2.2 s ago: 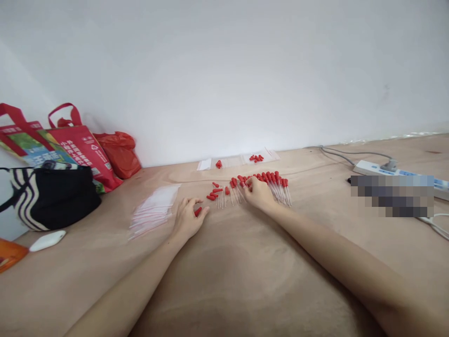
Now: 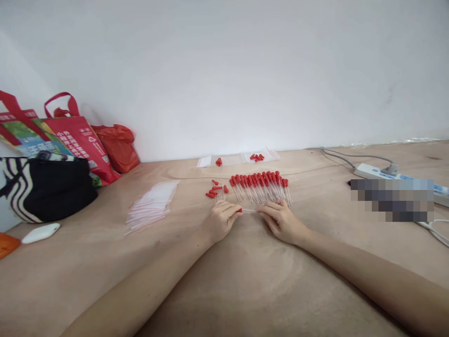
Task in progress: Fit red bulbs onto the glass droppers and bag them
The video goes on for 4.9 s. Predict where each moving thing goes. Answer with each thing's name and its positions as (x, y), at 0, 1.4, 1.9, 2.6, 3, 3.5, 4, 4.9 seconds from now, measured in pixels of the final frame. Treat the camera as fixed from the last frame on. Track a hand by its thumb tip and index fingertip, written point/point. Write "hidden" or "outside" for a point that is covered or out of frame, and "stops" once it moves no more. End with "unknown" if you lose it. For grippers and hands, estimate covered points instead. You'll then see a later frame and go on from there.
red rubber bulb: (239, 211) (239, 216) (248, 175) (246, 175) (246, 175) hidden hidden hidden
clear glass dropper tube: (251, 212) (248, 216) (252, 185) hidden hidden hidden hidden hidden
red rubber bulb: (226, 189) (226, 189) (226, 189) (226, 189) (235, 189) (265, 201) (261, 203) (258, 212)
left hand: (242, 213)/(243, 212) (243, 218)/(243, 219) (208, 195)/(205, 191) (212, 197)/(214, 194) (222, 200)/(221, 197) (227, 194)/(224, 193) (227, 196)/(224, 198) (234, 214)/(230, 217)
right hand: (264, 215)/(255, 214) (252, 218)/(254, 222) (255, 184)/(253, 182) (225, 187)/(229, 190) (235, 190)/(237, 192) (269, 205)/(272, 206) (267, 209)/(268, 208) (257, 215)/(255, 215)

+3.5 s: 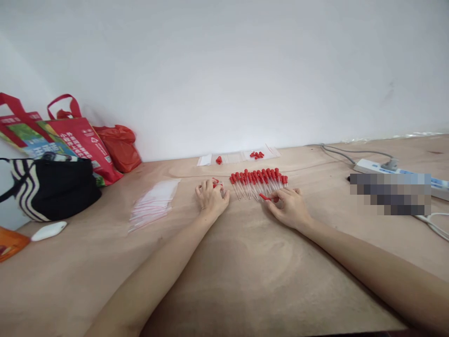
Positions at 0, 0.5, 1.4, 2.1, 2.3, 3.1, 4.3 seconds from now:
red rubber bulb: (265, 198) (261, 200) (258, 208) (255, 213) (253, 214) (252, 216) hidden
left hand: (227, 192)/(224, 191) (227, 194)/(224, 196) (234, 211)/(230, 214) (239, 214)/(242, 215) (238, 214)/(243, 215) (240, 217)/(243, 220) (232, 188)/(231, 187)
right hand: (268, 202)/(271, 203) (267, 205)/(267, 205) (256, 212)/(255, 212) (253, 216)/(247, 215) (252, 216)/(245, 217) (248, 221)/(244, 220) (263, 204)/(257, 198)

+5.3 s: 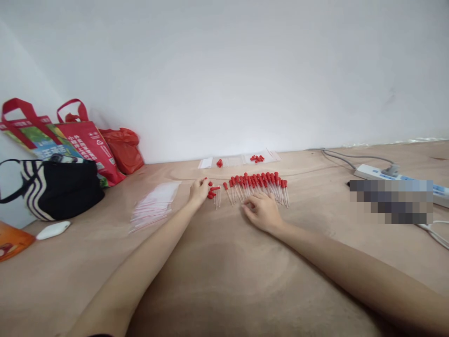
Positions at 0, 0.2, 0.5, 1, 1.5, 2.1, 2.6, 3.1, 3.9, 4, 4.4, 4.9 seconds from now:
red rubber bulb: (204, 180) (201, 182) (204, 182) (214, 187) (231, 211) (233, 215) (234, 218) (235, 222) (245, 177) (245, 176) hidden hidden
clear glass dropper tube: hidden hidden hidden (249, 194) (245, 211) (245, 215) (245, 217) (246, 221) (249, 187) (248, 186) hidden hidden
red rubber bulb: hidden hidden hidden hidden (193, 201) (199, 181) (199, 181) (199, 181) (199, 181) (199, 181) (199, 179) (198, 176)
clear glass dropper tube: hidden hidden hidden hidden hidden hidden hidden hidden (220, 194) (220, 194) (220, 194) (229, 198)
left hand: (209, 180)/(211, 185) (203, 184)/(206, 187) (207, 181)/(209, 185) (220, 190)/(220, 188) (235, 214)/(236, 211) (237, 215)/(238, 219) (238, 219)/(238, 222) (241, 224)/(239, 226) (200, 189)/(200, 188) (197, 187)/(196, 187) (205, 179)/(199, 183) (200, 178)/(199, 179)
right hand: (244, 206)/(245, 207) (223, 197)/(225, 199) (220, 193)/(223, 195) (251, 199)/(251, 201) (254, 215)/(246, 212) (253, 216)/(246, 216) (258, 217)/(249, 219) (252, 221)/(249, 225) (247, 188)/(245, 184) (244, 186)/(244, 182) (228, 188)/(232, 187) (219, 194)/(220, 195)

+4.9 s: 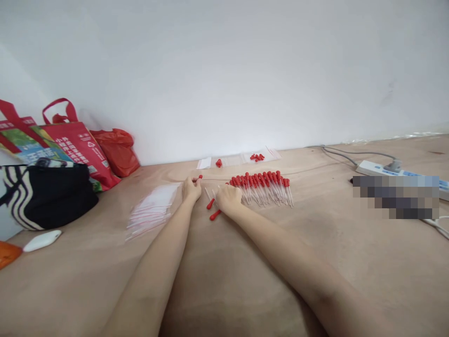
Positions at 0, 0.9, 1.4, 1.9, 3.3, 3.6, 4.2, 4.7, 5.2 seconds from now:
red rubber bulb: (199, 178) (241, 205) (241, 208) (241, 211) (244, 219) (243, 215) (235, 181) hidden hidden
clear glass dropper tube: (230, 199) (252, 208) (252, 209) (253, 210) (251, 217) (248, 214) (237, 191) hidden hidden
red rubber bulb: (210, 204) (210, 204) (210, 204) (210, 204) (210, 204) (210, 204) (206, 197) stops
clear glass dropper tube: (216, 197) (216, 197) (216, 197) (216, 197) (216, 197) (216, 197) (216, 197) (216, 197) (232, 195)
red rubber bulb: (215, 215) (215, 215) (215, 215) (215, 215) (215, 215) (215, 215) (215, 215) (215, 214) (232, 197)
left hand: (199, 179)/(199, 180) (236, 210)/(243, 202) (240, 213)/(237, 210) (243, 216)/(239, 208) (246, 221)/(248, 221) (244, 217)/(247, 215) (215, 200)/(208, 201) (207, 192)/(205, 196) (206, 194)/(204, 195)
right hand: (220, 195)/(221, 197) (262, 214)/(256, 212) (263, 214)/(256, 213) (262, 214)/(255, 213) (258, 216)/(254, 219) (254, 217)/(255, 220) (237, 187)/(238, 185) (212, 222)/(213, 216) (231, 200)/(231, 196)

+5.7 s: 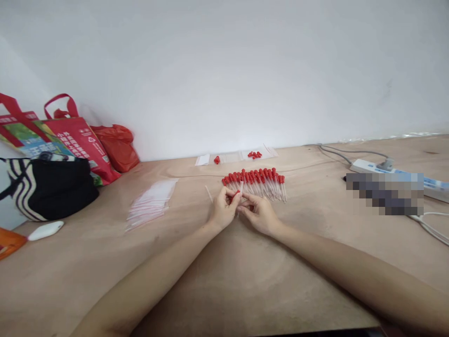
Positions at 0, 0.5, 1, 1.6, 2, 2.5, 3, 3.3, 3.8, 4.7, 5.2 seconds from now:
red rubber bulb: (235, 194) (234, 200) (235, 204) (237, 210) (237, 211) (238, 212) (260, 187) (243, 173) hidden hidden hidden
clear glass dropper tube: (241, 189) (255, 195) (249, 203) (250, 208) (250, 209) (249, 211) (247, 193) (246, 185) hidden hidden hidden
red rubber bulb: hidden hidden hidden hidden hidden hidden (227, 209) (227, 209) (227, 209) (258, 204) (257, 204)
clear glass dropper tube: (209, 194) (209, 194) (209, 194) (209, 194) (209, 194) (209, 194) (209, 194) (211, 192) (212, 190) (242, 202) (244, 203)
left hand: (240, 195)/(235, 198) (238, 204)/(237, 202) (238, 207)/(240, 205) (241, 209)/(243, 212) (242, 211)/(242, 214) (244, 214)/(244, 216) (233, 208)/(229, 198) (213, 195)/(209, 196) (210, 194)/(207, 197) (234, 204)/(236, 206) (234, 206)/(242, 203)
right hand: (238, 207)/(234, 196) (262, 200)/(259, 202) (261, 207)/(256, 208) (259, 207)/(256, 209) (259, 208)/(256, 211) (254, 210)/(255, 215) (259, 191)/(258, 193) (243, 181)/(243, 178) (222, 214)/(223, 207) (253, 209)/(252, 205) (254, 210)/(251, 208)

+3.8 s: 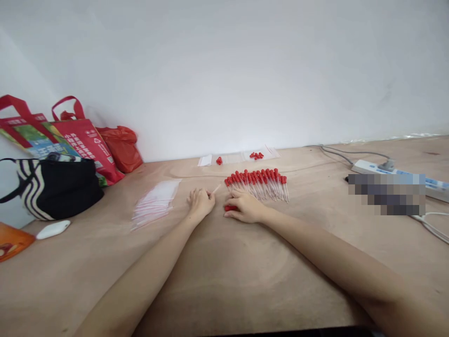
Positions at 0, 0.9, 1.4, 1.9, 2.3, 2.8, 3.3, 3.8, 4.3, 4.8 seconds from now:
red rubber bulb: (230, 209) (260, 203) (260, 204) (259, 206) (259, 208) (254, 208) (250, 207) (219, 179) (222, 180) (223, 181)
clear glass dropper tube: (215, 190) (246, 201) (248, 202) (248, 205) (249, 208) (246, 207) (243, 207) (215, 188) (226, 190) (229, 192)
left hand: (213, 194)/(210, 197) (237, 203)/(239, 205) (237, 205)/(245, 202) (241, 207)/(246, 207) (244, 210)/(247, 209) (244, 206)/(244, 209) (243, 206)/(244, 210) (214, 192)/(220, 187) (226, 191)/(228, 186) (199, 192)/(194, 182)
right hand: (225, 213)/(226, 207) (256, 209)/(255, 205) (257, 209)/(254, 207) (258, 209)/(253, 209) (257, 210)/(253, 210) (253, 208)/(252, 208) (248, 208)/(248, 209) (267, 202)/(266, 192) (265, 205)/(264, 200) (266, 205)/(265, 204)

